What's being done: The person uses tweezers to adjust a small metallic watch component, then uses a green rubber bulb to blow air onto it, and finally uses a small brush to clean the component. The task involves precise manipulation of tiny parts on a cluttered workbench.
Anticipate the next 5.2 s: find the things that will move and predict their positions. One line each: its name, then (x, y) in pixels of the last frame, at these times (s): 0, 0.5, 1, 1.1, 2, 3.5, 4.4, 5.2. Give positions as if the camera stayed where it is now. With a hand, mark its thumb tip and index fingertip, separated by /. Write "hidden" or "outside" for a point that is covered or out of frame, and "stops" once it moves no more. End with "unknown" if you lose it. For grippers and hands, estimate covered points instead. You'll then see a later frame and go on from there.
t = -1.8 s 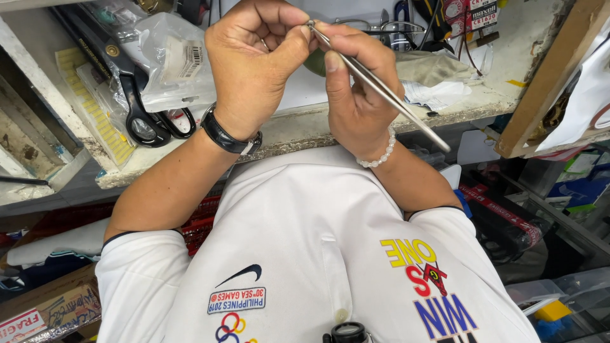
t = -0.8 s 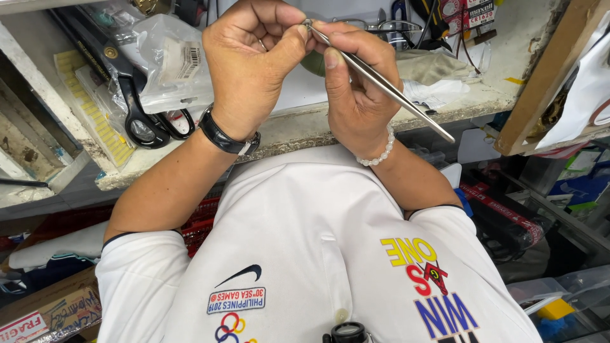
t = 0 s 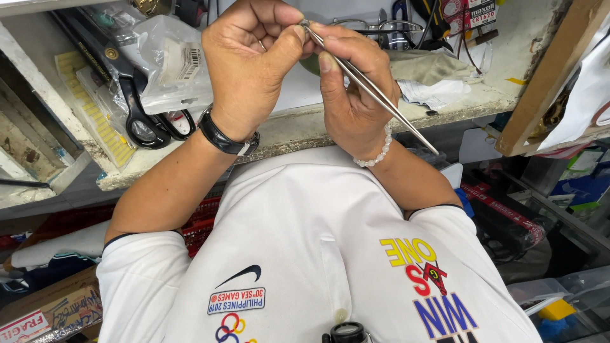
metal tweezers: (372, 90) (367, 90) (368, 90) (368, 90) (382, 81) (376, 78) (407, 53) (404, 46)
small round metal watch component: (304, 24) (303, 24) (303, 25) (304, 25) (304, 28) (314, 35) (327, 32) (337, 34)
left hand: (301, 24)/(298, 20) (298, 24)/(298, 21) (297, 26)/(298, 24) (297, 26)/(298, 24) (297, 26)/(298, 24) (312, 33)/(306, 30) (322, 37)/(321, 23) (336, 49)/(339, 18)
right hand: (328, 57)/(330, 42) (325, 58)/(325, 43) (325, 59)/(326, 44) (325, 58)/(327, 45) (330, 54)/(333, 38) (326, 39)/(336, 13) (338, 32)/(347, 13) (343, 35)/(355, 15)

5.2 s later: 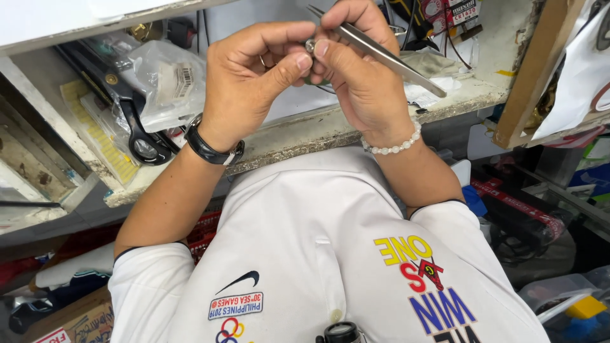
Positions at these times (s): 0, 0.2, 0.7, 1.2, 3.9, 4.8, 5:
metal tweezers: (376, 50) (374, 55) (508, 98) hidden hidden hidden hidden
small round metal watch component: (311, 45) (304, 41) (290, 33) (294, 49) (258, 35) (269, 45) (266, 39)
green rubber blower bulb: (317, 74) (317, 74) (317, 74) (317, 74) outside (364, 24) (387, 40)
left hand: (309, 59)/(310, 30) (303, 51)/(305, 37) (281, 34)/(288, 31) (290, 59)/(298, 24) (242, 32)/(263, 24) (259, 55)/(270, 31) (256, 46)/(270, 26)
right hand: (317, 45)/(327, 26) (316, 45)/(325, 26) (485, 54)/(455, 4) (427, 17)/(427, 32) (312, 14)/outside unknown

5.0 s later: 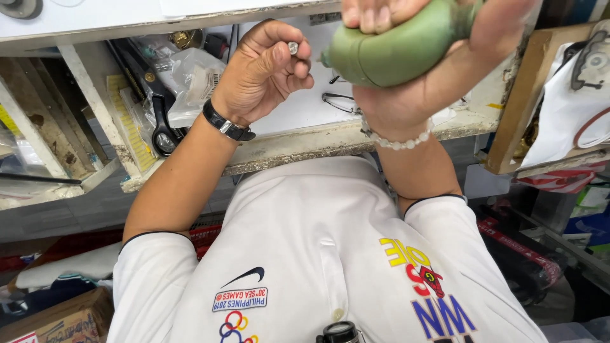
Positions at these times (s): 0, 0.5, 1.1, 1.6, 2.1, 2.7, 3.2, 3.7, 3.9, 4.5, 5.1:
metal tweezers: hidden hidden outside outside outside outside outside (413, 5) (441, 4) (412, 12) (412, 8)
small round metal watch component: (293, 48) (290, 50) (293, 48) (304, 57) (308, 57) hidden hidden (301, 55) (304, 57) hidden hidden
green rubber blower bulb: (393, 50) (281, 125) (296, 120) stops
left hand: (284, 52)/(296, 39) (284, 60)/(289, 42) (287, 54)/(299, 40) (298, 61)/(309, 47) (300, 60)/(312, 47) (302, 59)/(311, 49) (301, 60)/(311, 46) (296, 54)/(304, 45) (299, 58)/(307, 47) (303, 54)/(311, 44) (305, 53)/(315, 43)
right hand: (489, 36)/(391, 24) (260, 143)/(276, 119) outside outside outside outside outside outside outside outside outside

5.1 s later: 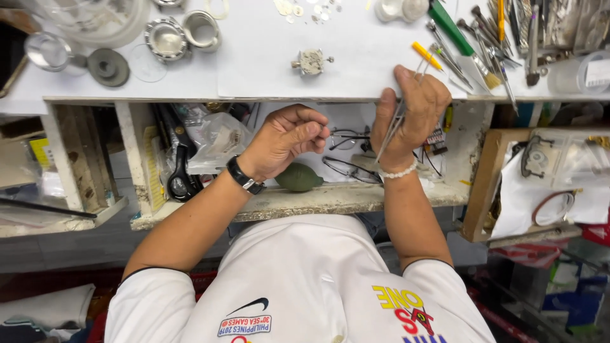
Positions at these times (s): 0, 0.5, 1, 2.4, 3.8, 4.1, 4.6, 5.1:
metal tweezers: (400, 112) (396, 119) (410, 121) (399, 74) hidden hidden hidden hidden
small round metal watch component: hidden hidden hidden (313, 125) (310, 132) (317, 130) (312, 130) (329, 144)
green rubber blower bulb: (297, 177) (297, 177) (297, 177) (297, 177) (297, 177) (297, 177) (296, 179) (429, 182)
left hand: (316, 129)/(324, 122) (317, 128)/(327, 121) (310, 127)/(320, 120) (308, 129)/(316, 119) (305, 135)/(312, 123) (311, 137)/(317, 127) (305, 136)/(312, 122) (339, 158)/(350, 148)
right hand: (391, 89)/(401, 74) (397, 90)/(393, 84) (405, 104)/(435, 70) (373, 56)/(378, 47) (390, 133)/(396, 137) (352, 186)/(356, 172) (298, 194)/(294, 165) (481, 197)/(435, 161)

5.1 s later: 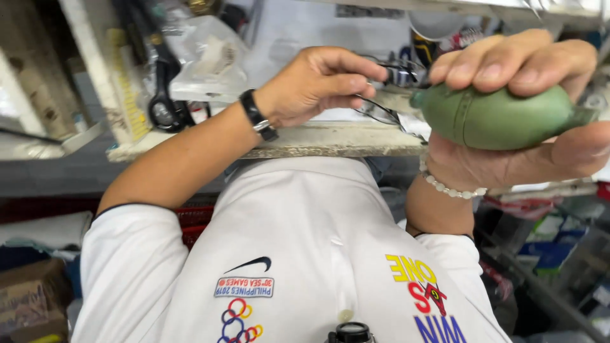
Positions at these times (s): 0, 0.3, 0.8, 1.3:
small round metal watch component: (352, 63) (365, 76) (348, 61) hidden
green rubber blower bulb: (498, 116) (458, 102) (421, 93) (297, 115)
left hand: (363, 84)/(376, 73) (357, 81)/(373, 66) (340, 64)/(354, 51) (352, 59)/(351, 42)
right hand: (604, 138)/(524, 83) (556, 100)/(476, 89) (498, 71)/(423, 67) (278, 126)/(286, 103)

